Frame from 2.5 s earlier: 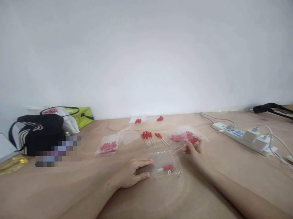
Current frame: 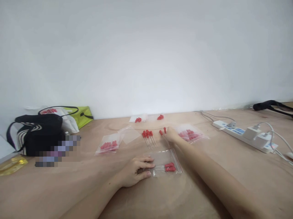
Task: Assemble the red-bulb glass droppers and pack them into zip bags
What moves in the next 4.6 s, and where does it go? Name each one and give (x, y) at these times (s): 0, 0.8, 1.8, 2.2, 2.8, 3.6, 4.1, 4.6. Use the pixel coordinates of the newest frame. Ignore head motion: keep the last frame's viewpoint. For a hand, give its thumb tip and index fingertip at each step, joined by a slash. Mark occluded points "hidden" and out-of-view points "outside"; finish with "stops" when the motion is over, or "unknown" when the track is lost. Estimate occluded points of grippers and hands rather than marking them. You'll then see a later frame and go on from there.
red-bulb glass dropper: (166, 135) (173, 153) (162, 162) (162, 162) (162, 162) (162, 162) hidden hidden
red-bulb glass dropper: (163, 137) (163, 137) (161, 137) (172, 129) (181, 145) (162, 159) stops
left hand: (151, 175)/(157, 168) (150, 175)/(156, 160) (151, 175)/(157, 165) (151, 176)/(157, 165) (150, 176)/(156, 164) (151, 175)/(155, 160) (151, 176)/(157, 163) (151, 176)/(156, 163)
right hand: (162, 133)/(164, 131) (179, 146)/(179, 146) (162, 138)/(163, 134) (172, 130)/(173, 121) (182, 141)/(185, 140) (174, 152)/(175, 150) (156, 138)/(156, 136) unknown

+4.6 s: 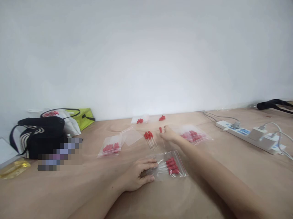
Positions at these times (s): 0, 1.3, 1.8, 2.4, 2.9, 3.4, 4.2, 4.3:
clear zip bag: (169, 166) (168, 164) (166, 164) (170, 155) (178, 143) (174, 134) stops
clear zip bag: (131, 136) (131, 136) (131, 136) (131, 136) (132, 136) (133, 139) (137, 173) (139, 176)
red-bulb glass dropper: hidden (171, 155) (162, 158) hidden hidden hidden hidden hidden
left hand: (154, 179)/(160, 165) (154, 177)/(158, 161) (154, 177)/(159, 161) (148, 165)/(153, 156) (142, 143)/(141, 137) (142, 147)/(141, 143) (129, 208)/(138, 196) (128, 212)/(138, 202)

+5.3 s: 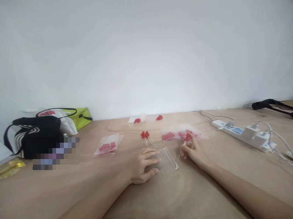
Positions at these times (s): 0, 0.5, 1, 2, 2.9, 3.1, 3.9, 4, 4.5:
red-bulb glass dropper: (183, 146) (178, 147) (169, 158) (168, 163) (165, 169) stops
red-bulb glass dropper: (150, 139) (150, 139) (150, 139) (150, 139) (150, 139) (150, 139) (150, 137) (152, 133) (185, 146)
left hand: (157, 172)/(162, 163) (154, 174)/(157, 162) (154, 174)/(157, 161) (154, 173)/(159, 162) (150, 175)/(156, 166) (150, 175)/(156, 167) (151, 176)/(157, 169) (151, 176)/(157, 168) (151, 175)/(155, 160)
right hand: (180, 145)/(187, 132) (178, 142)/(181, 138) (172, 160)/(176, 156) (175, 165)/(176, 162) (174, 166)/(171, 167) (174, 158)/(175, 161) (148, 137)/(148, 136) (151, 134)/(151, 131) (185, 142)/(187, 135)

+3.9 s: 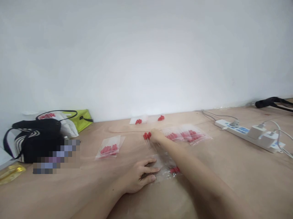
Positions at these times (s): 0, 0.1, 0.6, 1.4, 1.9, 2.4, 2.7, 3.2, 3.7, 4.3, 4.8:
clear zip bag: (166, 167) (168, 167) (169, 166) (168, 164) (171, 166) (170, 167) (171, 165) (170, 165) (170, 163) (171, 165) (168, 168)
red-bulb glass dropper: (152, 138) (154, 134) (189, 147) (169, 166) (168, 167) (168, 167) (168, 167) (168, 167) hidden hidden hidden
red-bulb glass dropper: (149, 140) (149, 140) (149, 140) (149, 140) (149, 140) (156, 133) (189, 139) (188, 146) (175, 159) (168, 165) hidden
left hand: (155, 180)/(161, 171) (155, 179)/(160, 171) (155, 178)/(159, 162) unknown
right hand: (150, 138)/(151, 137) (154, 135)/(153, 132) (189, 144)/(191, 136) (176, 162)/(179, 167) (162, 144)/(162, 144) (156, 138)/(154, 130) (187, 139)/(189, 127) (188, 142)/(196, 138) (179, 155)/(181, 154) (181, 151)/(182, 155) (149, 138)/(151, 135)

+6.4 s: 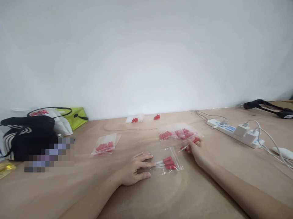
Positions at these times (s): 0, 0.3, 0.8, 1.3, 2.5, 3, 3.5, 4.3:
red-bulb glass dropper: (189, 144) (185, 143) (170, 152) (161, 158) (160, 154) (160, 154) (160, 154) hidden
red-bulb glass dropper: (190, 145) (188, 143) hidden hidden (191, 148) (190, 147) (183, 151) (164, 154)
left hand: (150, 176)/(157, 165) (150, 176)/(157, 165) (150, 176)/(155, 157) stops
right hand: (187, 141)/(193, 139) (184, 140)/(191, 138) (174, 150)/(177, 148) (172, 149)/(171, 154) (195, 148)/(195, 150) (192, 147)/(193, 149) (183, 152)/(184, 154) (167, 152)/(171, 147)

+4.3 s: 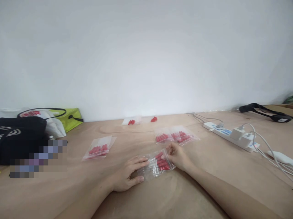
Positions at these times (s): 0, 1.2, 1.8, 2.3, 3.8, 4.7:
clear zip bag: (157, 164) (145, 147) (146, 143) (146, 144) (144, 143) (142, 145)
left hand: (143, 179)/(150, 163) (142, 159)/(146, 150) (138, 154)/(142, 152) (138, 153)/(140, 154) (148, 152)/(149, 153) (139, 154)/(137, 150)
right hand: (163, 155)/(167, 150) (153, 161)/(154, 158) (156, 150)/(159, 153) (157, 150)/(159, 152) (152, 150)/(153, 154) (151, 152)/(157, 152)

